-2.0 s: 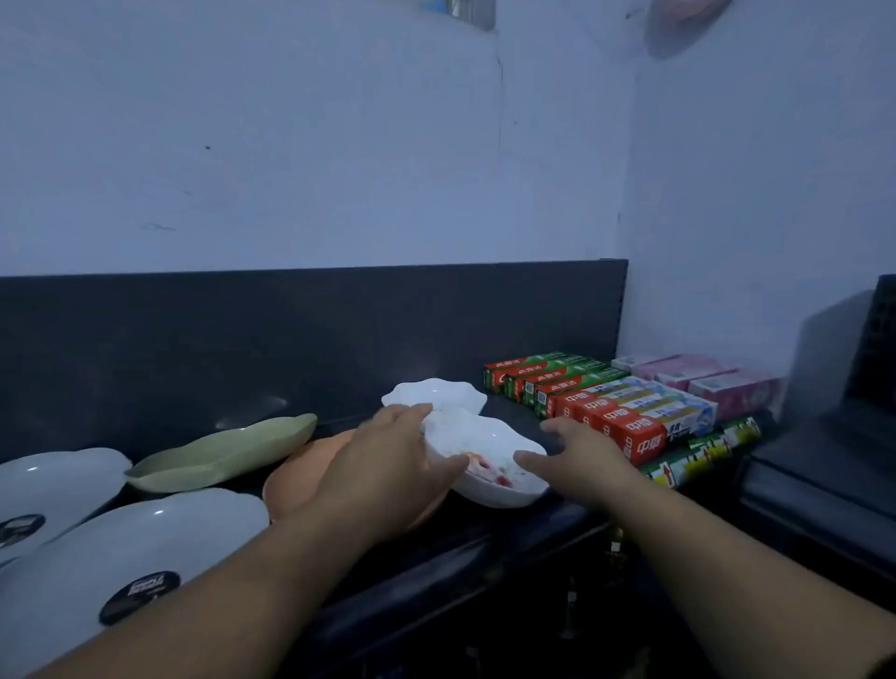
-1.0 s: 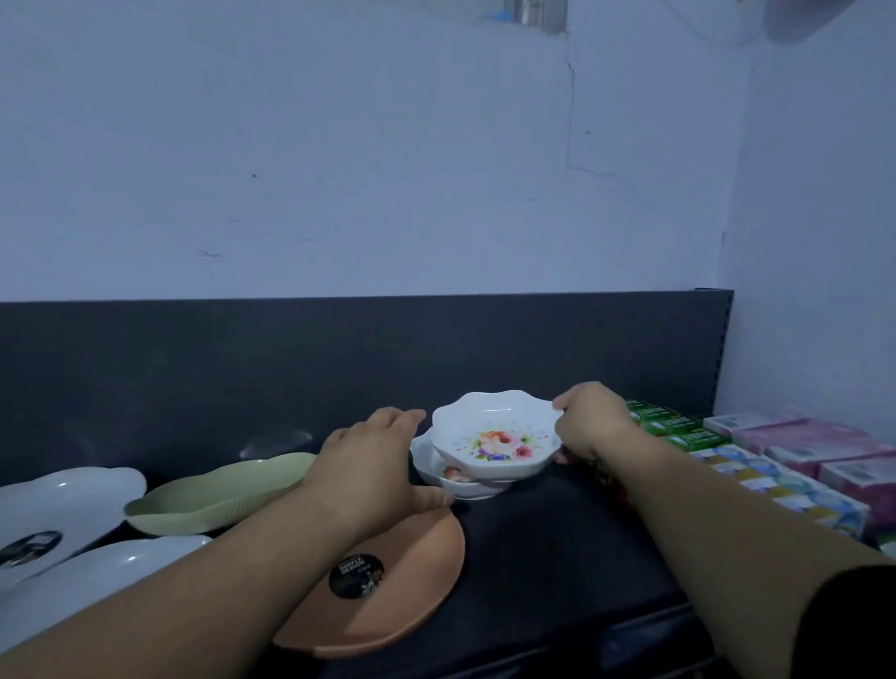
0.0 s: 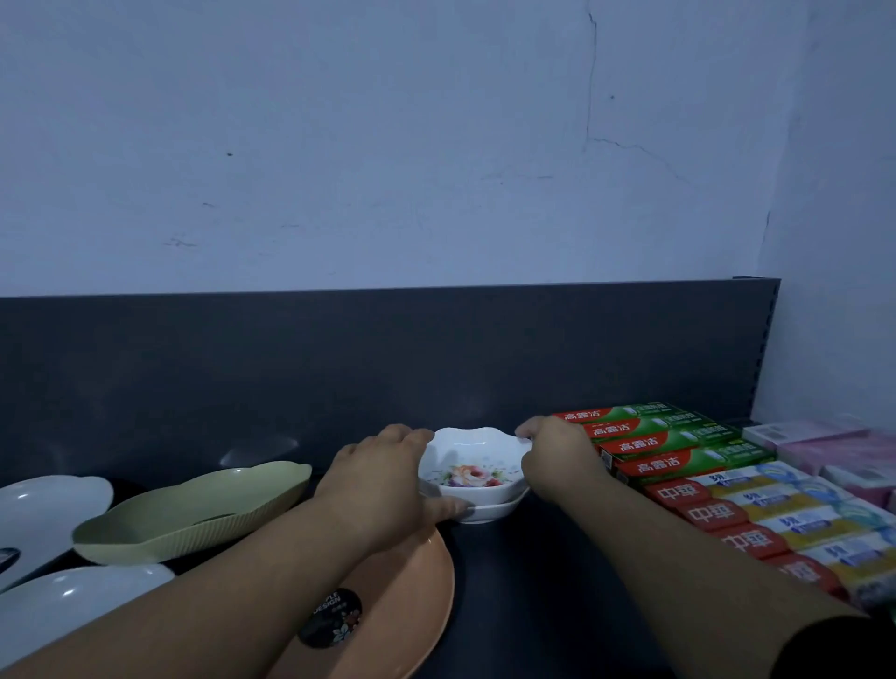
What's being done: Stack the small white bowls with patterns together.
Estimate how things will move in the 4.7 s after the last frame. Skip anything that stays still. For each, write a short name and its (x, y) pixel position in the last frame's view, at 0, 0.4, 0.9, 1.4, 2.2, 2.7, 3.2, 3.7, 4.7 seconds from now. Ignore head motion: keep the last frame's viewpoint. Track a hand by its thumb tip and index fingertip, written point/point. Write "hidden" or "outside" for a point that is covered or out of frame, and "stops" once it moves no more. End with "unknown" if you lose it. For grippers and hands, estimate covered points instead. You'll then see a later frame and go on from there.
small white floral bowl: (476, 465) (473, 468) (465, 472) (443, 484) stops
left hand: (472, 498)/(440, 419) (462, 503)/(432, 422) (459, 512)/(425, 428) (402, 522)/(366, 430) outside outside outside outside outside
right hand: (546, 458)/(525, 441) (544, 457)/(524, 441) (535, 464)/(519, 470) (468, 457)/(463, 442) outside outside outside outside outside

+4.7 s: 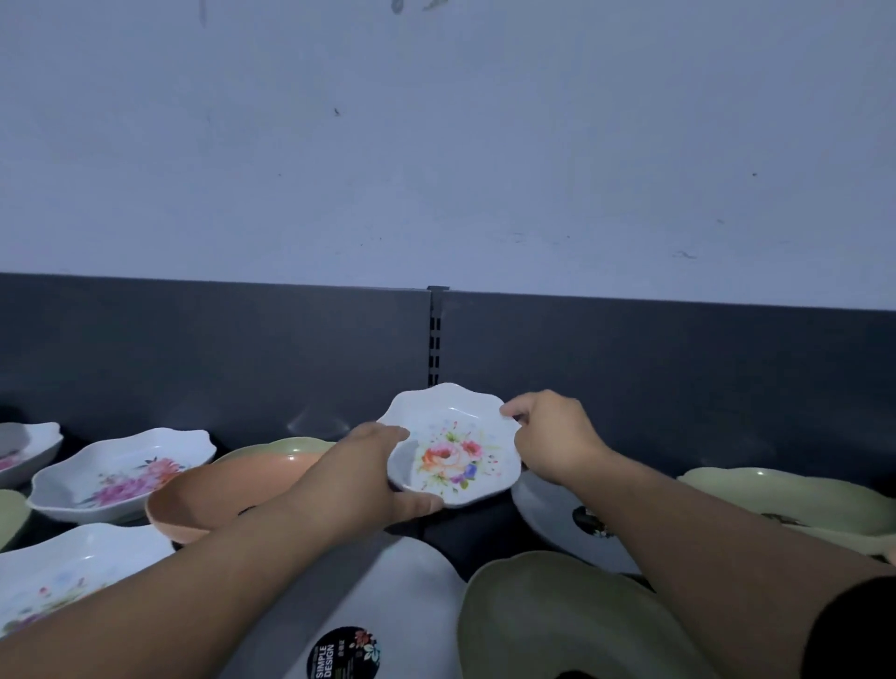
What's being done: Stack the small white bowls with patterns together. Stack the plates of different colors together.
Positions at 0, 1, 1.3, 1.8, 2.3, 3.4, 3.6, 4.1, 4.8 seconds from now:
small white floral bowl: (451, 445) outside outside outside outside outside stops
green scalloped plate: (795, 505) (795, 505) (795, 505) (795, 505) (795, 505) (795, 505) (795, 505) (827, 516) outside
left hand: (443, 499)/(412, 418) outside/(883, 378) outside outside outside outside outside (872, 564)/(810, 507) outside/(890, 487)
right hand: (543, 432)/(506, 405) outside outside outside outside outside outside outside/(893, 538) outside

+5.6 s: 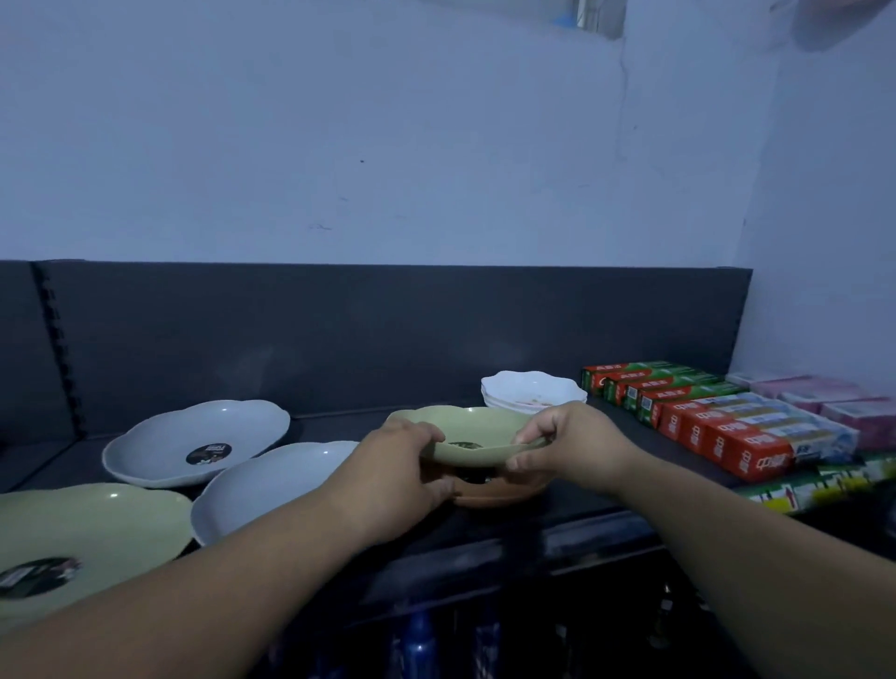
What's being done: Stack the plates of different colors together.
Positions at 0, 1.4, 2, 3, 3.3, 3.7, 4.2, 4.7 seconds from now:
green scalloped plate: (469, 434) (479, 478) stops
grey scalloped plate: (266, 490) (266, 490) (212, 532) (411, 437) (469, 444) (479, 449) (469, 453) (463, 451)
left hand: (460, 473)/(451, 416) (270, 496)/(263, 432) (144, 552)/(161, 472) (374, 461)/(342, 409) (440, 466)/(415, 421) (448, 485)/(429, 435) (450, 494)/(418, 432) (313, 508)/(286, 430)
right hand: (505, 471)/(516, 458) (337, 522)/(343, 467) (249, 576)/(258, 570) (448, 456)/(455, 458) (498, 463)/(503, 461) (500, 464)/(505, 459) (497, 474)/(499, 469) (375, 464)/(381, 444)

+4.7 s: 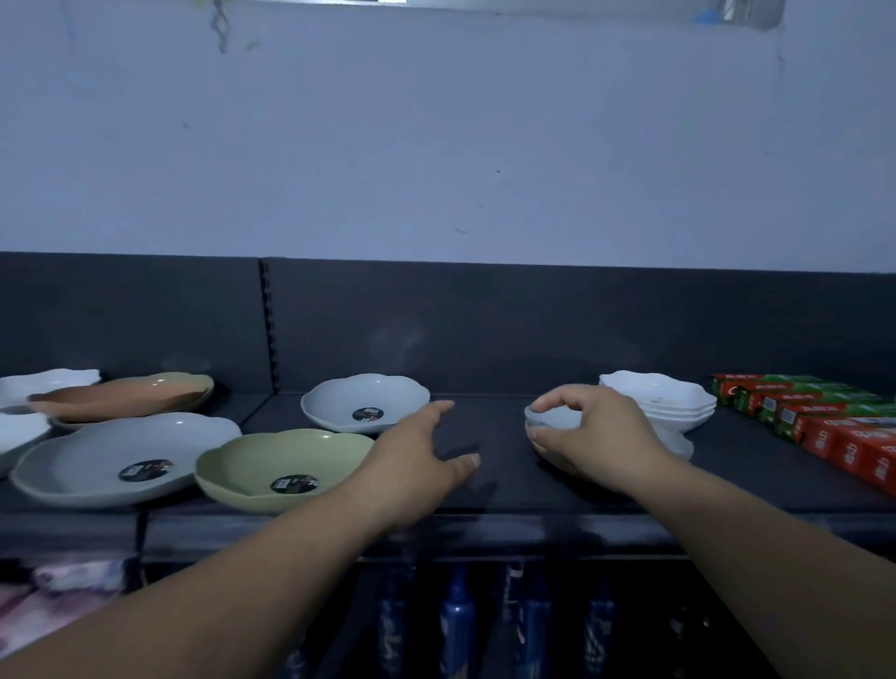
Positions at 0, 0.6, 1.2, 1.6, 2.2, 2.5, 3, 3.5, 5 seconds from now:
grey scalloped plate: (595, 431) (606, 449) stops
green scalloped plate: (287, 470) (287, 470) (324, 466) (407, 419) (587, 386) (601, 416) (598, 426) (597, 437) (597, 437)
left hand: (478, 454)/(452, 393) (245, 434)/(233, 384) (254, 446)/(251, 401) (351, 404)/(339, 361) (565, 393)/(518, 346) (592, 440)/(531, 388) (593, 454)/(536, 394) (555, 440)/(498, 380) (348, 403)/(334, 361)
right hand: (524, 428)/(530, 412) (335, 448)/(354, 426) (308, 477)/(370, 448) (390, 419)/(444, 396) (619, 412)/(634, 409) (639, 432)/(659, 443) (631, 431)/(694, 440) (580, 380)/(594, 369) (413, 416)/(418, 408)

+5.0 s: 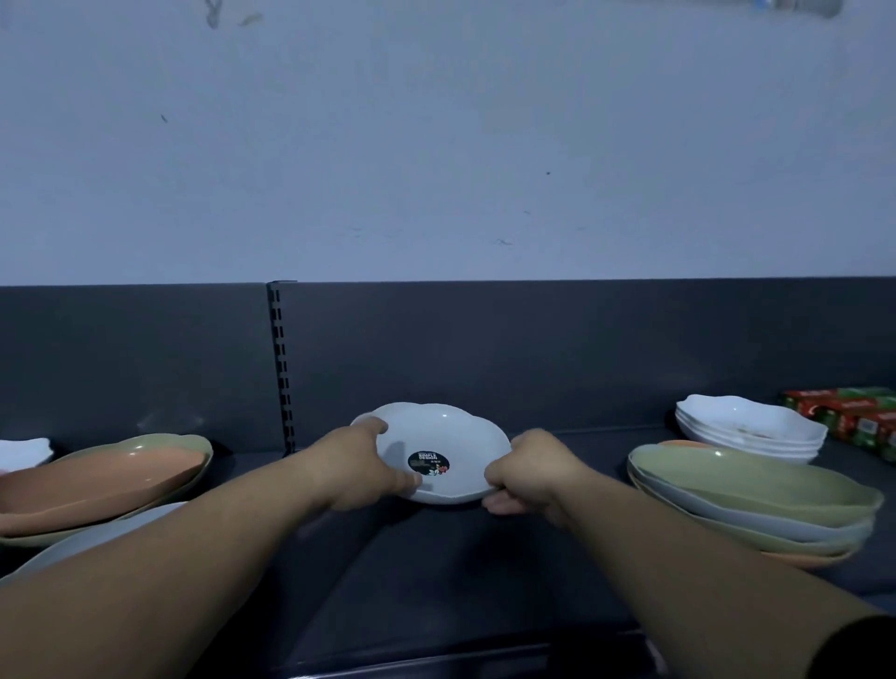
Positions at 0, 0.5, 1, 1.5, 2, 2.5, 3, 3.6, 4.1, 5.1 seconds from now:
grey scalloped plate: (433, 452) (582, 396) (718, 442) (700, 465) (687, 468) stops
grey scalloped plate: (91, 539) (91, 539) (91, 539) (91, 539) (91, 539) (91, 539) (91, 539) (215, 551) (268, 518) (676, 424)
left hand: (422, 476)/(385, 414) (614, 406)/(527, 346) (804, 453)/(672, 398) (805, 465)/(678, 420) (805, 474)/(684, 426) (731, 467)/(619, 410) (315, 529)/(245, 456) outside (74, 591)/(85, 520) (702, 402)/(625, 379)
right hand: (495, 480)/(493, 466) (687, 422)/(676, 422) (864, 463)/(860, 475) (826, 453)/(823, 472) (813, 452)/(821, 484) (745, 414)/(734, 414) (361, 499)/(382, 472) (168, 605)/(241, 529) (191, 596)/(275, 506) (779, 409)/(827, 439)

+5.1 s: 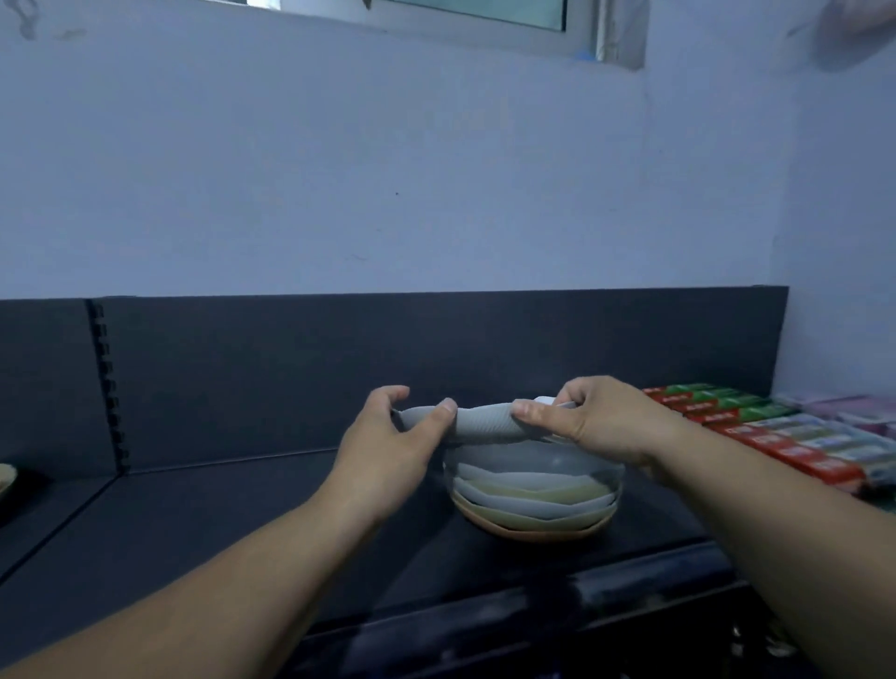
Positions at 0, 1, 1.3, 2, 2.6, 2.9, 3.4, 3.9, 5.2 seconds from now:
green scalloped plate: (533, 521) (533, 521) (533, 521) (466, 527) (249, 519) (210, 528) (232, 517) stops
grey scalloped plate: (533, 505) (533, 505) (533, 505) (465, 513) (249, 503) (211, 515) (232, 503) stops
green scalloped plate: (533, 491) (533, 491) (533, 491) (464, 498) (250, 485) (213, 498) (232, 490) stops
grey scalloped plate: (533, 466) (533, 466) (533, 466) (460, 483) (253, 471) (213, 484) (236, 477) stops
grey scalloped plate: (483, 421) (520, 454) (518, 455) (457, 458) (246, 454) (218, 458) (201, 462) stops
orange scalloped plate: (533, 533) (533, 533) (533, 533) (466, 541) (251, 537) (211, 541) (236, 530) stops
orange scalloped plate: outside outside outside outside outside outside outside outside (72, 414)
left hand: (448, 397)/(408, 380) (501, 443)/(459, 420) (493, 436)/(454, 424) (435, 425)/(389, 432) (154, 396)/(162, 428) (118, 394)/(152, 431) (8, 441)/outside outside outside
right hand: (508, 400)/(556, 424) (566, 452)/(602, 471) (573, 431)/(585, 443) (490, 451)/(518, 433) (203, 454)/(285, 447) (138, 467)/(244, 449) (31, 396)/(136, 368) outside outside

